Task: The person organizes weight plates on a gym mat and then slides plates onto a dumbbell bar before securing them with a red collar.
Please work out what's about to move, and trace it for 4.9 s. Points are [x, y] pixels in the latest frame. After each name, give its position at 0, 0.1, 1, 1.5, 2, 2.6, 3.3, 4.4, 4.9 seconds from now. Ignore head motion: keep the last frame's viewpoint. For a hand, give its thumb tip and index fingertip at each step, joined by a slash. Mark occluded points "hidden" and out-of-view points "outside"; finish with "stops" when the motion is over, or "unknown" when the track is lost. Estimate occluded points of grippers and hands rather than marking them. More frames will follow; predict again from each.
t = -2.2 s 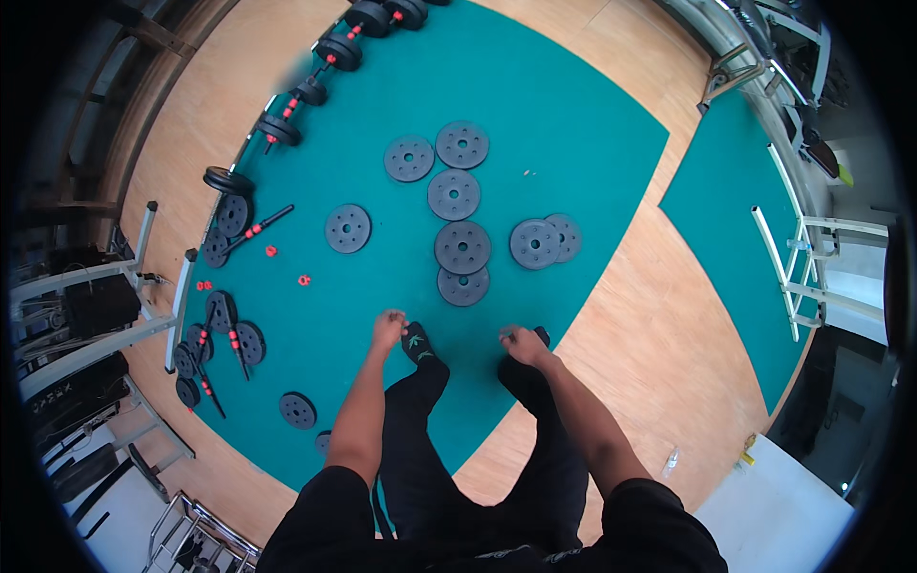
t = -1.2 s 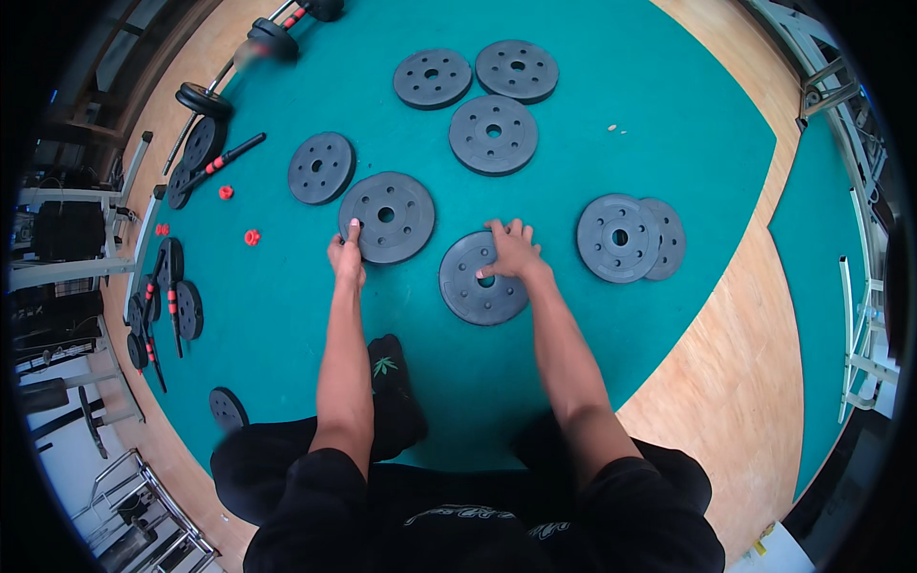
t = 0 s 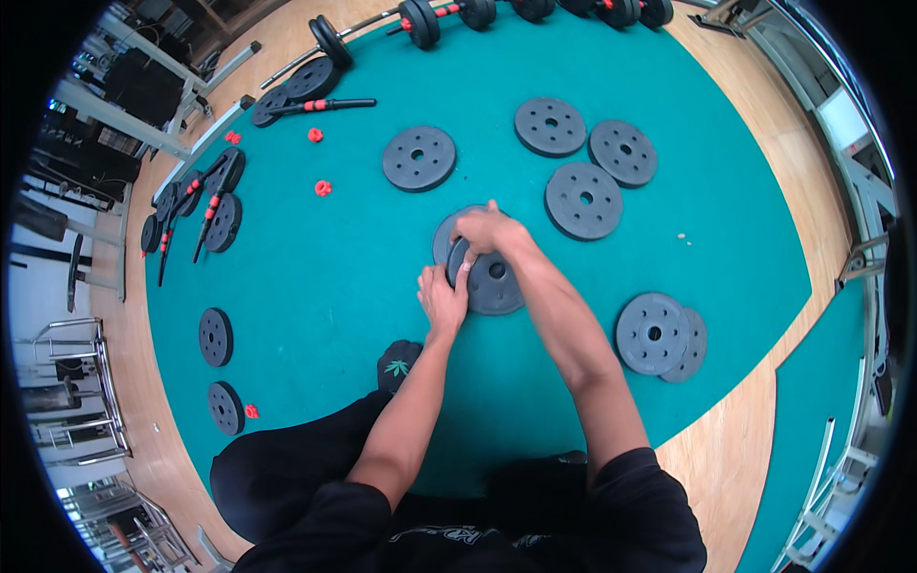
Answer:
large gray weight plate: [467, 245] [474, 247] [484, 251] [480, 251] [485, 252] [483, 249] [484, 250] hidden hidden
large gray weight plate: [491, 269] [490, 261] [482, 242] [479, 243] [483, 242] [481, 242] [481, 242] [550, 305] [550, 334]
large gray weight plate: [585, 199] [585, 199] [585, 199] [581, 212] [578, 270] [570, 291] [543, 327] [545, 332] hidden
left hand: [463, 266]/[443, 265] [455, 256]/[429, 252] [447, 238]/[435, 238] [444, 238]/[432, 238] [447, 238]/[432, 239] [455, 246]/[434, 241] [449, 246]/[429, 249] [531, 284]/[487, 287] [537, 309]/[506, 297]
right hand: [474, 262]/[455, 242] [462, 244]/[448, 225] [522, 208]/[532, 204] [550, 250]/[584, 210] [602, 265]/[631, 255] [573, 297]/[584, 248] [545, 304]/[569, 278] [567, 292]/[589, 306] [575, 323]/[580, 337]

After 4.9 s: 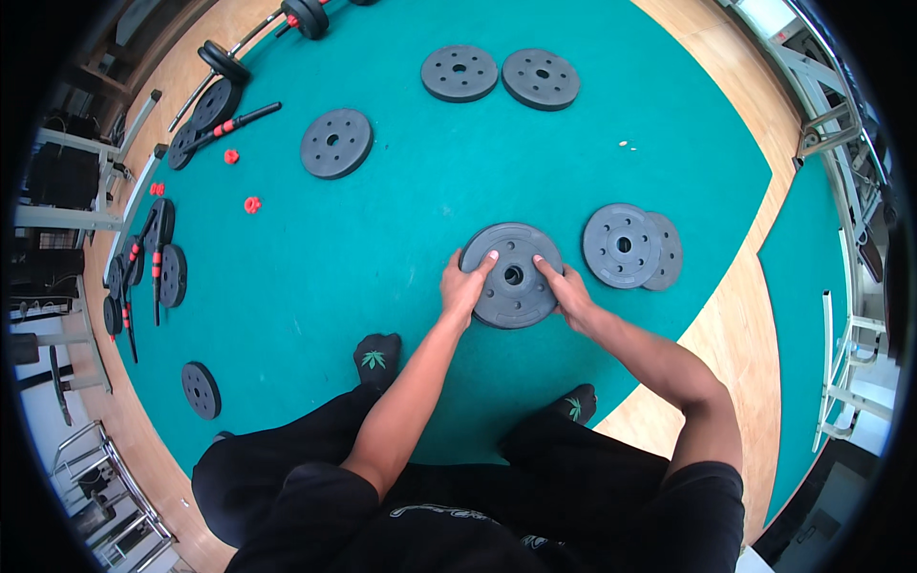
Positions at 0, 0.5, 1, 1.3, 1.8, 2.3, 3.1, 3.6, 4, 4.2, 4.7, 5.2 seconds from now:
large gray weight plate: hidden hidden hidden hidden hidden hidden hidden [391, 281] [386, 268] [412, 259] hidden hidden
large gray weight plate: [513, 275] [493, 261] [436, 244] [436, 244] [441, 243] [443, 243] [438, 253] [382, 281] [374, 266] [400, 257] [429, 254] hidden
large gray weight plate: hidden hidden hidden hidden hidden hidden hidden [448, 249] [455, 241] [489, 233] [516, 195] [423, 258]
left hand: [493, 254]/[460, 253] [466, 249]/[447, 258] [409, 234]/[404, 250] [410, 235]/[404, 246] [416, 234]/[407, 246] [416, 236]/[396, 238] [407, 244]/[402, 253] [352, 277]/[355, 280] [345, 261]/[348, 268] [371, 250]/[374, 258] [394, 255]/[372, 262] [360, 260]/[380, 259]
right hand: [537, 257]/[547, 271] [514, 226]/[530, 244] [471, 187]/[474, 211] [454, 191]/[459, 203] [459, 205]/[471, 201] [461, 206]/[461, 197] [467, 209]/[474, 208] [471, 285]/[450, 244] [487, 280]/[461, 240] [525, 271]/[498, 232] [519, 235]/[534, 189] [456, 305]/[426, 258]

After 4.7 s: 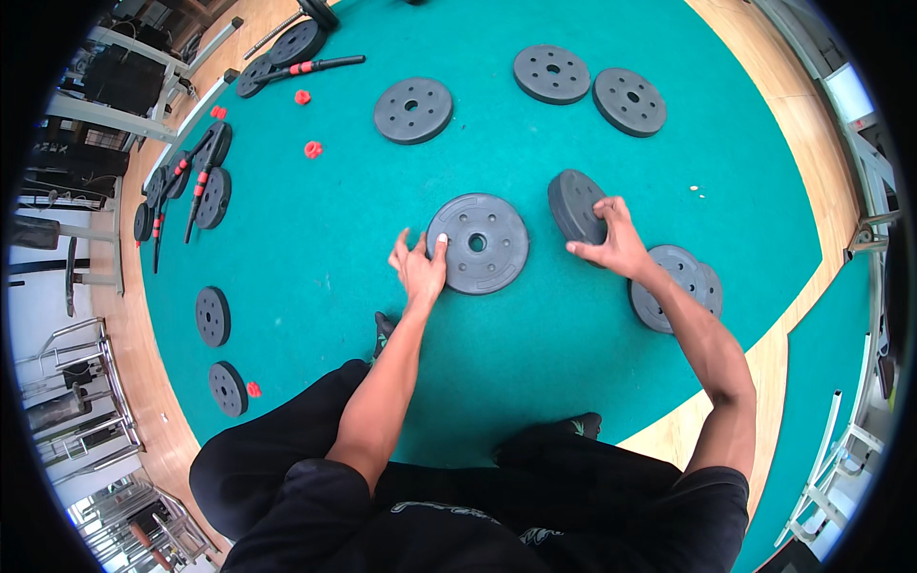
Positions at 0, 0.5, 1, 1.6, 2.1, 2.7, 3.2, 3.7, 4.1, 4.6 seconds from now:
large gray weight plate: [580, 209] [472, 247] stops
gray weight plate: [669, 288] [669, 288] [669, 288] [669, 288] [669, 288] [672, 290] [625, 272] [612, 274] [606, 275] [590, 249]
gray weight plate: [696, 297] [696, 297] [696, 297] [696, 297] [696, 297] [686, 302] [645, 279] hidden hidden hidden
left hand: [443, 236]/[418, 237] [408, 232]/[427, 236] [432, 231]/[435, 219] [425, 231]/[432, 227] [441, 219]/[439, 188] [631, 286]/[621, 246] [620, 277]/[606, 216] [615, 273]/[600, 218] [599, 254]/[585, 223] [565, 233]/[543, 215]
right hand: [573, 250]/[597, 208] [492, 302]/[475, 247] [506, 225]/[520, 208] [510, 214]/[519, 211] [548, 250]/[561, 228] [713, 297]/[716, 308] [675, 281]/[671, 284] [634, 296]/[629, 294] [612, 295]/[628, 299] [604, 264]/[633, 244]

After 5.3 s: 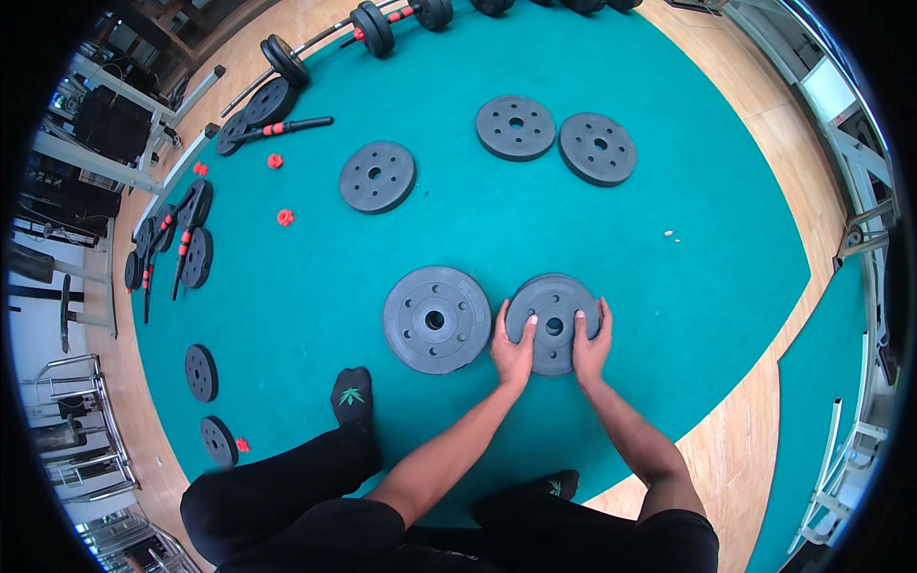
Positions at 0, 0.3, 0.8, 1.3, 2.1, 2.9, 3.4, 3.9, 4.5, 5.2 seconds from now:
large gray weight plate: [436, 319] [436, 319] [434, 315] [458, 316] [306, 225] [288, 216] [292, 187] [314, 134] stops
left hand: [533, 318]/[506, 301] [534, 316]/[507, 301] [379, 292]/[369, 289] [420, 288]/[420, 306] [287, 234]/[308, 262] [272, 246]/[292, 250] [278, 223]/[290, 221] [298, 160]/[308, 165] [368, 205]/[351, 204] [369, 237]/[331, 200]
right hand: [582, 313]/[600, 300] [583, 310]/[597, 299] [470, 302]/[493, 282] [497, 277]/[501, 299] [312, 184]/[347, 194] [295, 189]/[310, 186] [298, 165]/[311, 164] [333, 117]/[344, 117] [422, 173]/[426, 166] [509, 159]/[498, 135]

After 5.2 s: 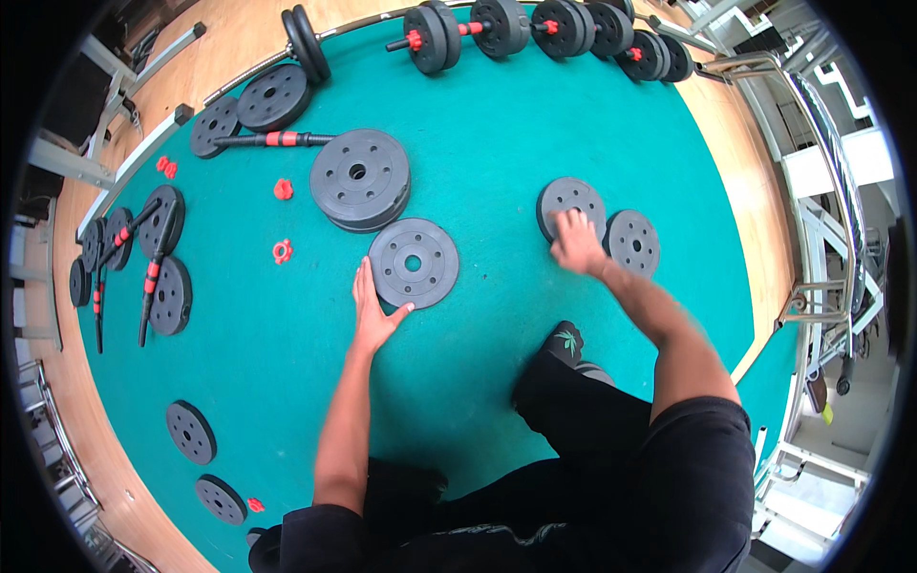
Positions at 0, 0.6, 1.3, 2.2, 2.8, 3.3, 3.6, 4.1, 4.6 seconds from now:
gray weight plate: [572, 211] [567, 215] [406, 265] stops
large gray weight plate: [633, 245] [633, 245] [633, 245] [633, 245] [633, 245] [594, 251] [511, 248] [363, 167] [363, 167]
left hand: [410, 307]/[365, 259] [416, 316]/[361, 258] [416, 320]/[356, 257] [387, 291]/[369, 270] [399, 323]/[353, 281] [408, 328]/[357, 282] [402, 333]/[374, 298] [400, 334]/[390, 305] [401, 335]/[392, 305]
right hand: [558, 243]/[552, 215] [545, 253]/[555, 205] [415, 317]/[383, 277] [397, 307]/[387, 255] [593, 253]/[617, 235] [563, 275]/[587, 241] [490, 287]/[495, 245] [356, 220]/[341, 179] [355, 219]/[339, 163]

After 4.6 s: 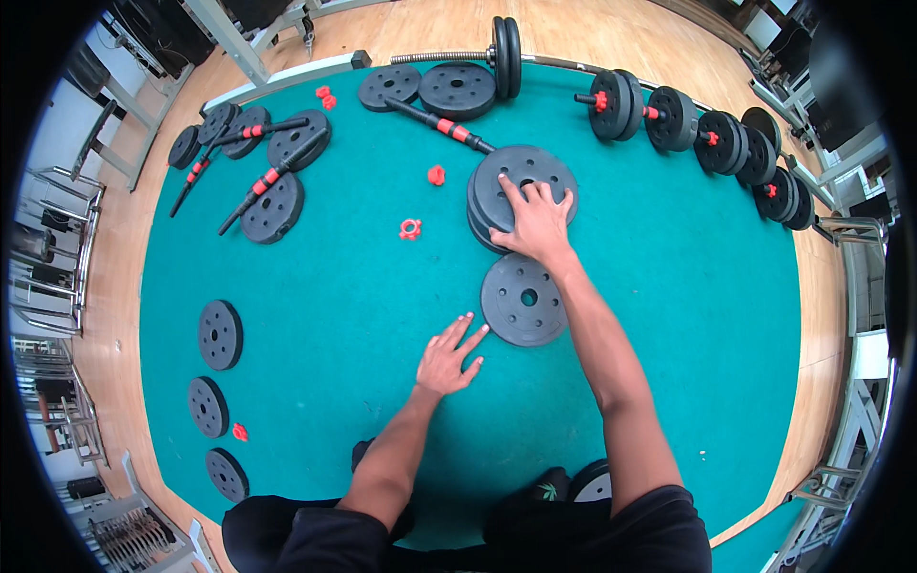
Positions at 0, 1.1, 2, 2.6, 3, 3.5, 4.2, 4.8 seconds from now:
gray weight plate: [600, 494] [600, 494] [603, 439] [525, 391] [504, 395] [530, 297] [527, 284] [527, 284]
gray weight plate: hidden hidden hidden [537, 384] [537, 384] [537, 384] [534, 384] [560, 394]
left hand: [479, 358]/[486, 327] [474, 352]/[477, 321] [568, 426]/[558, 402] [496, 360]/[486, 347] [477, 363]/[462, 352] [508, 281]/[487, 259] [484, 286]/[474, 272] [479, 364]/[474, 328]
right hand: [494, 233]/[504, 177] [585, 364]/[589, 328] [629, 426]/[627, 432] [536, 408]/[553, 406] [522, 406]/[552, 393] [549, 310]/[576, 294] [511, 423]/[514, 390] [525, 420]/[547, 370]

